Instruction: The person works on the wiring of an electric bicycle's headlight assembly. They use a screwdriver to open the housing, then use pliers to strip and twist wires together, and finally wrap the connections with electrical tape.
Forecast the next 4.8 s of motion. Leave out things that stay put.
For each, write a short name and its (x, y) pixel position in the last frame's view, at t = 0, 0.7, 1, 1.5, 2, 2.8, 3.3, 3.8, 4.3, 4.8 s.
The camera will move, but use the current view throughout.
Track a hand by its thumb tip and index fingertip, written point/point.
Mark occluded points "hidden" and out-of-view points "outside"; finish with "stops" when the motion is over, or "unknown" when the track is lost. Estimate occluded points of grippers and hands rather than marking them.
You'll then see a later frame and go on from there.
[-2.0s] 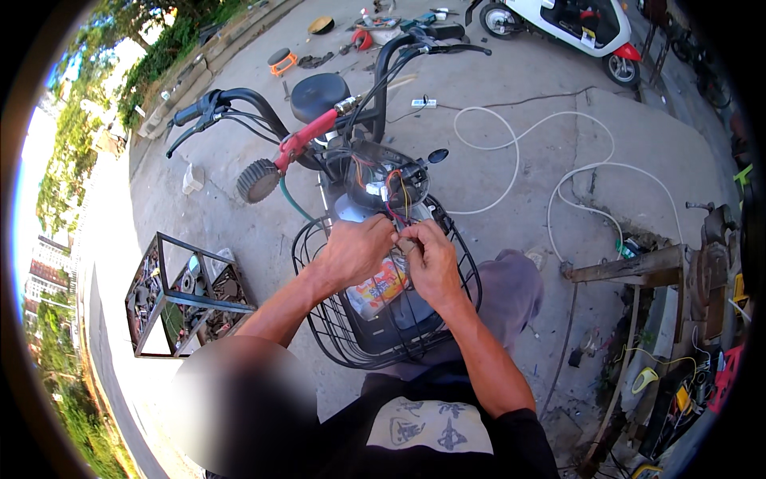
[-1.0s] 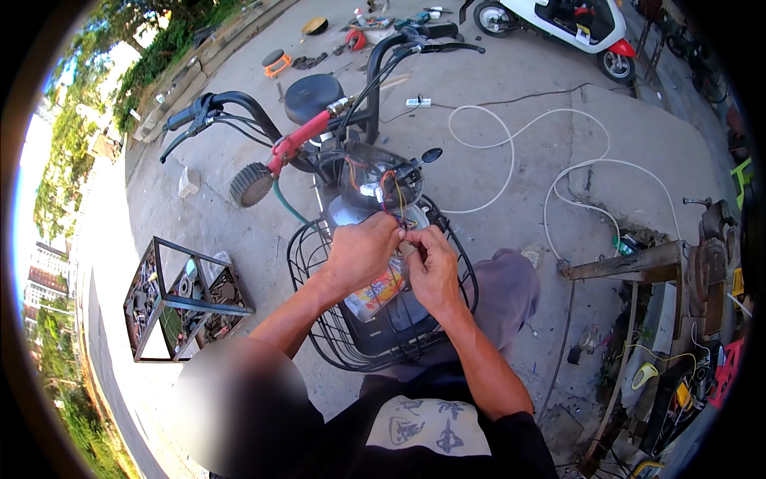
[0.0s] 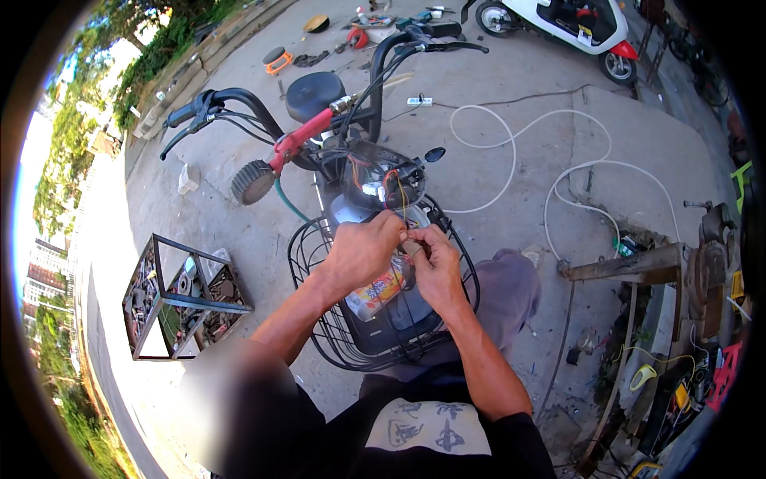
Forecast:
thin headlight wires: (403, 232) (402, 231) (402, 230) (400, 232) (401, 230) (408, 234) (419, 241) stops
left hand: (401, 236)/(396, 233) (384, 237)/(400, 227) (390, 240)/(393, 233) (390, 236)/(392, 229) (382, 243)/(394, 233) (405, 255)/(407, 221) (412, 251)/(412, 236) (412, 250)/(413, 240) (406, 252)/(418, 242) (405, 253)/(414, 245)
right hand: (408, 243)/(405, 237) (407, 242)/(403, 238) (408, 244)/(405, 238) (410, 247)/(407, 238) (406, 245)/(403, 237) (417, 245)/(413, 237) (430, 247)/(429, 242) (430, 254)/(426, 242) (431, 252)/(431, 248) (427, 249)/(429, 249)

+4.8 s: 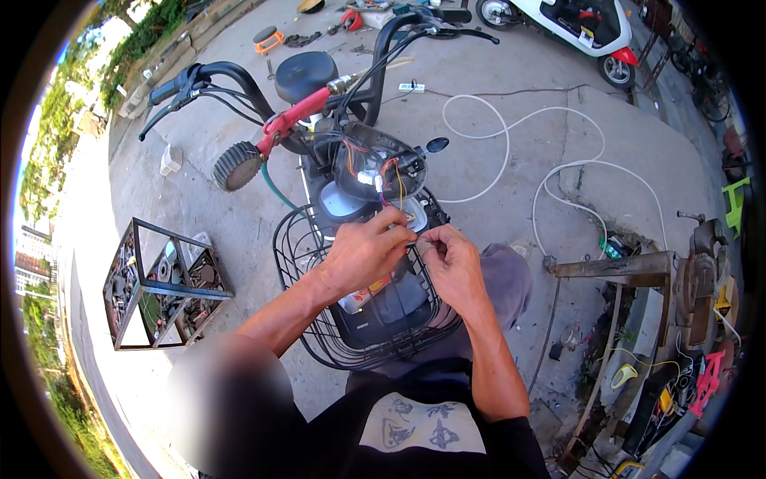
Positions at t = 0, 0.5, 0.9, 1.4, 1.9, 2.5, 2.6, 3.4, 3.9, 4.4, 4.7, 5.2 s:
left hand: (399, 246)/(409, 238) (401, 246)/(407, 237) (405, 246)/(406, 237) (402, 250)/(404, 241) (397, 242)/(398, 236) (391, 240)/(394, 229) (384, 239)/(387, 227) (388, 238)/(396, 217) (386, 240)/(399, 219) (391, 247)/(403, 212) (406, 265)/(417, 216) (394, 253)/(404, 211)
right hand: (423, 243)/(424, 243) (422, 248)/(424, 241) (428, 254)/(423, 240) (432, 250)/(425, 238) (424, 251)/(421, 238) (596, 352)/(607, 345) (617, 375)/(626, 369) (649, 447)/(657, 443) (633, 432)/(640, 430) (623, 443)/(633, 439) (618, 454)/(626, 451) (648, 444)/(662, 441)

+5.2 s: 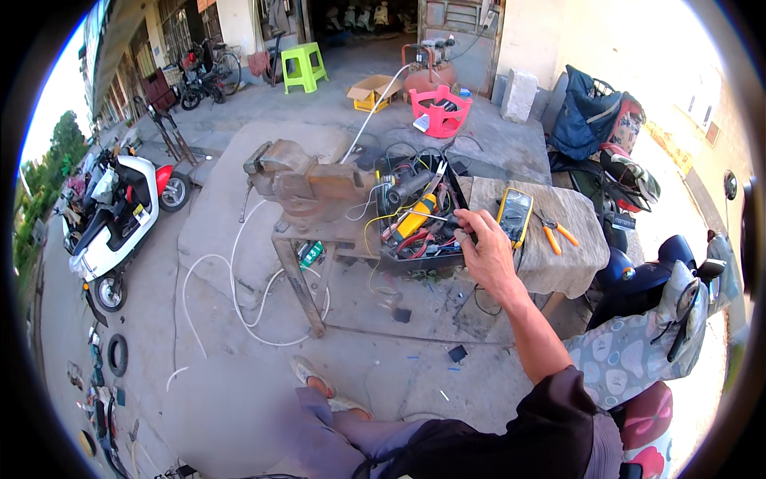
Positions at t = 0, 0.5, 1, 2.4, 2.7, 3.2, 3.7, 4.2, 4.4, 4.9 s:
roll of black electrical tape: hidden hidden hidden (419, 138) (281, 301) (224, 457) (222, 454) (229, 455) (224, 456) (219, 448)
left hand: outside outside outside outside outside (243, 474)/(221, 464) (235, 472)/(224, 471) (234, 473)/(222, 474) (236, 475)/(223, 477) (220, 478)/(210, 473)
right hand: (463, 235)/(459, 213) (445, 216)/(438, 202) (456, 174)/(450, 168) (431, 147)/(425, 143) (297, 283)/(289, 298) (237, 436)/(230, 445) (248, 462)/(227, 443) (258, 463)/(233, 453) (247, 462)/(230, 452) (239, 461)/(223, 449)

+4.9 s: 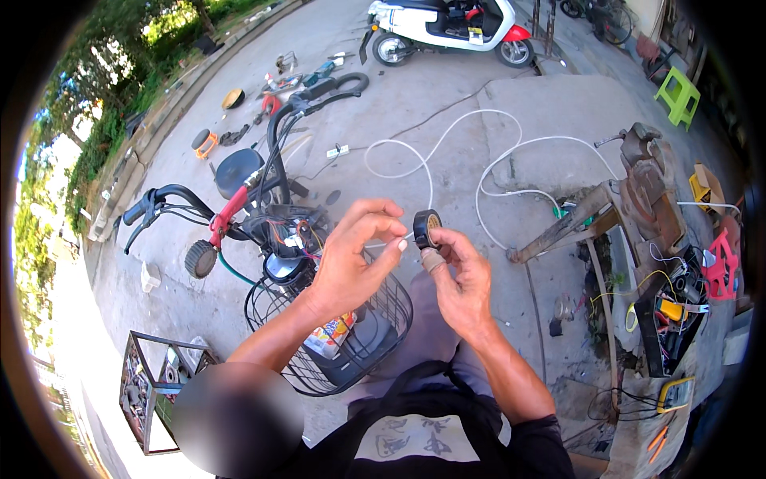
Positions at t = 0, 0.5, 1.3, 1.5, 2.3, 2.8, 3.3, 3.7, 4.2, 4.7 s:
roll of black electrical tape: (427, 229) (428, 225) (432, 223) (430, 222) (432, 223) (425, 234) (421, 239) (424, 236) (426, 234) (426, 260)
left hand: (397, 245)/(401, 233) (408, 254)/(411, 244) (408, 246)/(413, 232) (409, 246)/(413, 231) (409, 250)/(410, 241) (394, 261)/(391, 253) (386, 269)/(382, 260) (409, 264)/(388, 240) (410, 262)/(415, 245) (407, 283)/(413, 280)
right hand: (424, 255)/(430, 234) (427, 251)/(433, 230) (427, 251)/(433, 230) (427, 252)/(431, 229) (430, 258)/(431, 232) (427, 257)/(429, 237) (427, 261)/(426, 240) (431, 262)/(428, 240) (434, 266)/(430, 242) (426, 288)/(435, 273)

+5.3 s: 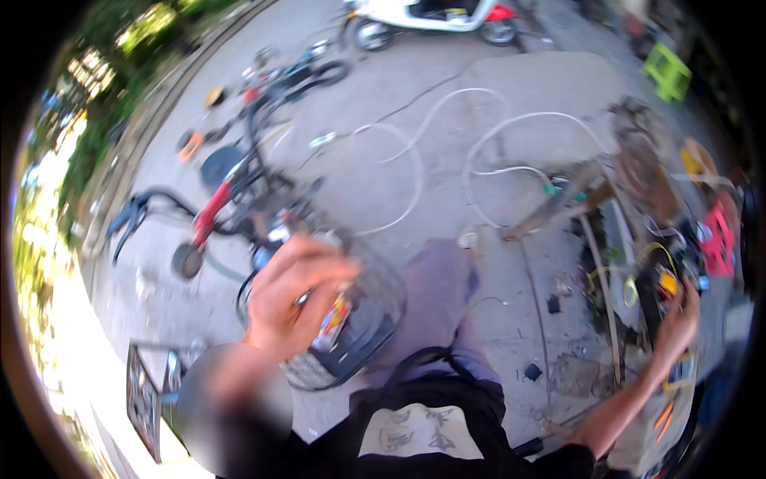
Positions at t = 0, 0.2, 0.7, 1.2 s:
thin headlight wires: (301, 249) (301, 249) (301, 249) (334, 255)
short strip of black tape: (302, 299) (304, 252) (319, 256) (334, 256)
left hand: (340, 279)/(351, 264) (298, 262)/(300, 245) (318, 260)/(320, 250) (334, 259)/(333, 249)
right hand: (682, 290)/(685, 282) (677, 292)/(683, 283) (412, 258)/(407, 246) (353, 264)/(349, 258)

